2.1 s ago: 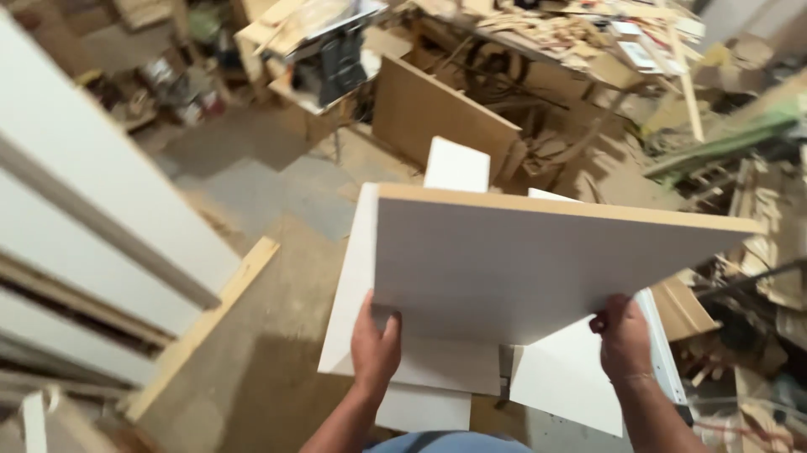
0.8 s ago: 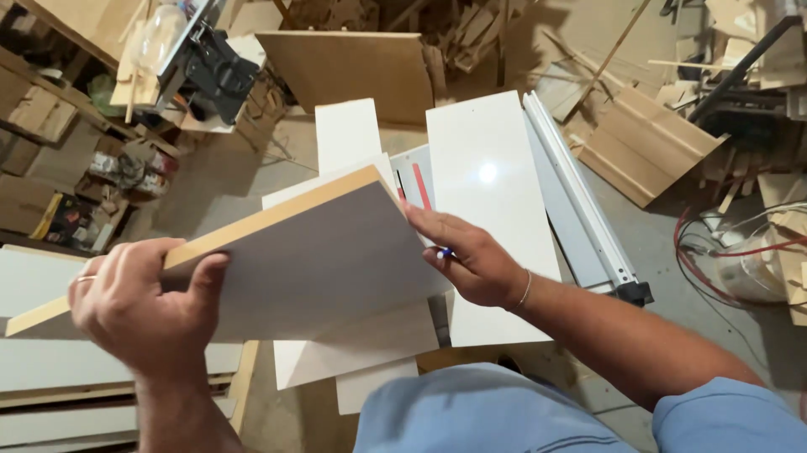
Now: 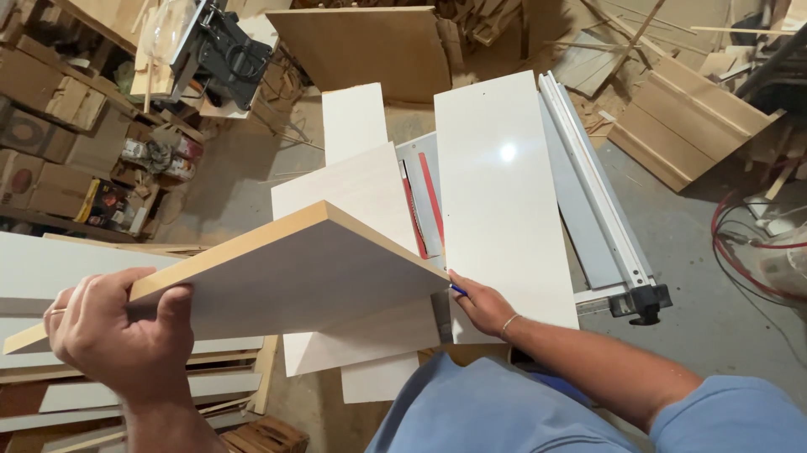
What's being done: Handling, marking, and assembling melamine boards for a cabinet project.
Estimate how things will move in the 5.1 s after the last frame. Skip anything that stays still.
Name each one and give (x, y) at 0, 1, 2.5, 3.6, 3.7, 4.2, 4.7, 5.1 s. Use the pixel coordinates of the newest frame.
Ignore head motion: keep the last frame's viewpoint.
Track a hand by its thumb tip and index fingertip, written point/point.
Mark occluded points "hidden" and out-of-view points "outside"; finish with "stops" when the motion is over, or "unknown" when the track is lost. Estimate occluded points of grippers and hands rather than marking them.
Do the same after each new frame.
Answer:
light wood-grain melamine board: (284, 279) (279, 283) (277, 284) (290, 284) (289, 283) (297, 275) (302, 275) (300, 284)
blue pencil: (458, 291) (450, 276) (462, 291) (462, 289) (464, 290) (473, 284) (479, 273) (488, 279)
left hand: (183, 292)/(157, 278) (187, 290)/(158, 280) (184, 292)/(158, 282) (188, 297)/(161, 287) (188, 297)/(163, 289) (180, 295)/(155, 289) (187, 296)/(150, 298) (182, 296)/(148, 295)
right hand: (457, 292)/(450, 269) (449, 288)/(433, 286) (454, 293)/(439, 266) (461, 292)/(449, 273) (461, 293)/(448, 275) (470, 290)/(460, 282) (469, 284)/(463, 265) (470, 287)/(461, 259)

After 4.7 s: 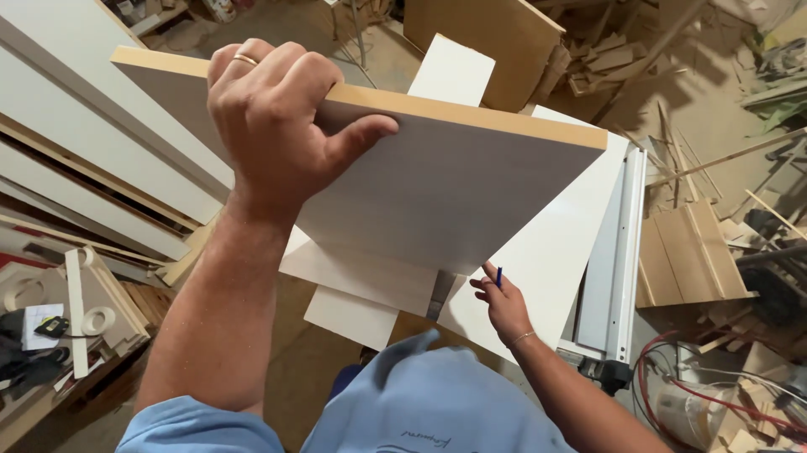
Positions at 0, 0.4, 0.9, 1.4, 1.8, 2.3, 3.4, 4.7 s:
light wood-grain melamine board: (385, 182) (389, 190) (394, 187) (392, 187) (412, 174) (405, 167) (417, 170) (357, 182)
blue pencil: (498, 277) (514, 286) (493, 285) (496, 282) (605, 303) hidden (605, 289) (599, 299)
left hand: (393, 131)/(316, 109) (394, 128)/(319, 105) (391, 134)/(312, 110) (399, 130)/(325, 105) (398, 124)/(333, 100) (364, 119)/(312, 87) (383, 113)/(325, 88) (178, 140)/(118, 73)
right hand: (487, 280)/(485, 263) (497, 283)/(499, 256) (483, 290)/(485, 269) (486, 285)/(487, 263) (562, 307)/(540, 336) unknown

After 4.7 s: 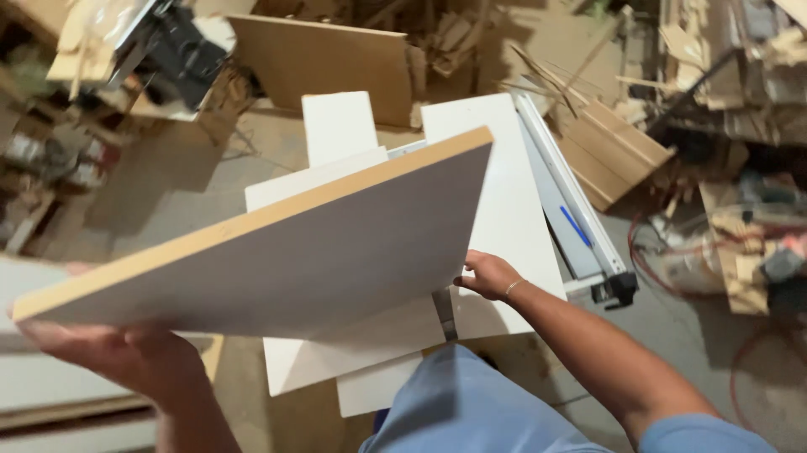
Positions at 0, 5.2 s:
light wood-grain melamine board: (322, 258) outside
left hand: (137, 329)/(41, 305) outside

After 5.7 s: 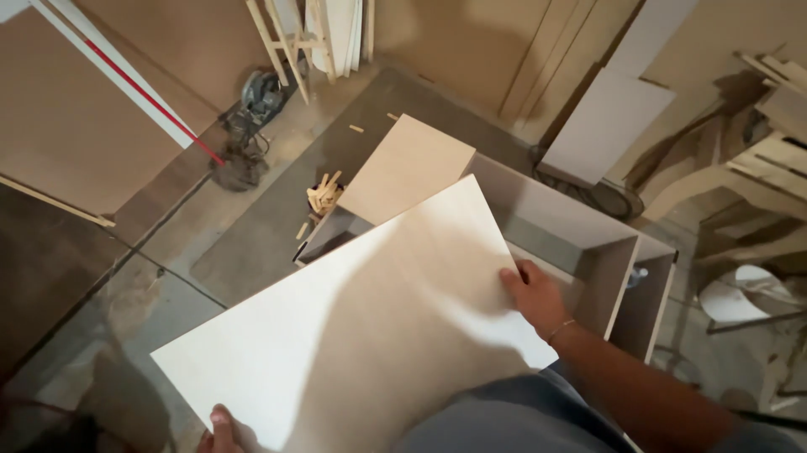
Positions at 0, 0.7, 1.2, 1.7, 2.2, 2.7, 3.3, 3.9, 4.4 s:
light wood-grain melamine board: (366, 346) (484, 241) (491, 224) (488, 218) stops
left hand: (231, 406)/(219, 413) (422, 296)/(420, 312) (456, 278)/(457, 288) (460, 268)/(458, 277) (458, 264)/(453, 276) (457, 262)/(456, 272) (456, 263)/(457, 269) (452, 270)/(458, 274) (453, 274)/(457, 280)
right hand: (506, 269)/(506, 273) (532, 173)/(542, 173) (519, 175)/(520, 173) (514, 175)/(521, 174) (517, 177)/(526, 183) (516, 176)/(523, 179) stops

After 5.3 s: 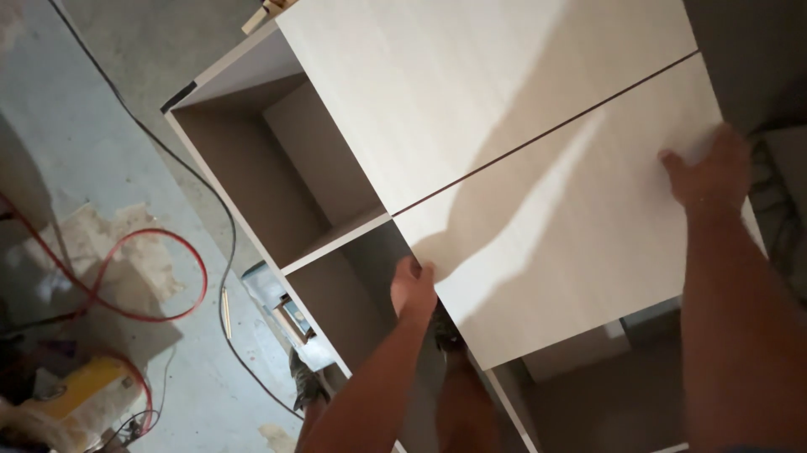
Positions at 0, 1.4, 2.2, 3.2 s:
light wood-grain melamine board: (574, 216) (564, 217) (563, 217) (572, 237)
left hand: (427, 265)/(423, 267) (415, 253)/(420, 260) (414, 253)/(421, 261) (383, 326)/(378, 320)
right hand: (663, 153)/(730, 130) (654, 141)/(718, 118) (654, 141)/(720, 121) (422, 443)/(425, 435)

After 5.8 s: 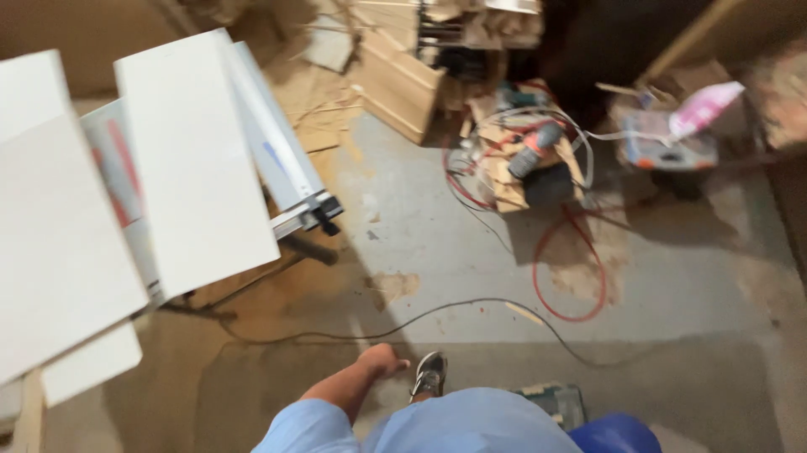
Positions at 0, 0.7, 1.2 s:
left hand: (410, 364)/(388, 367) (362, 367)/(356, 379) (355, 410)/(364, 427)

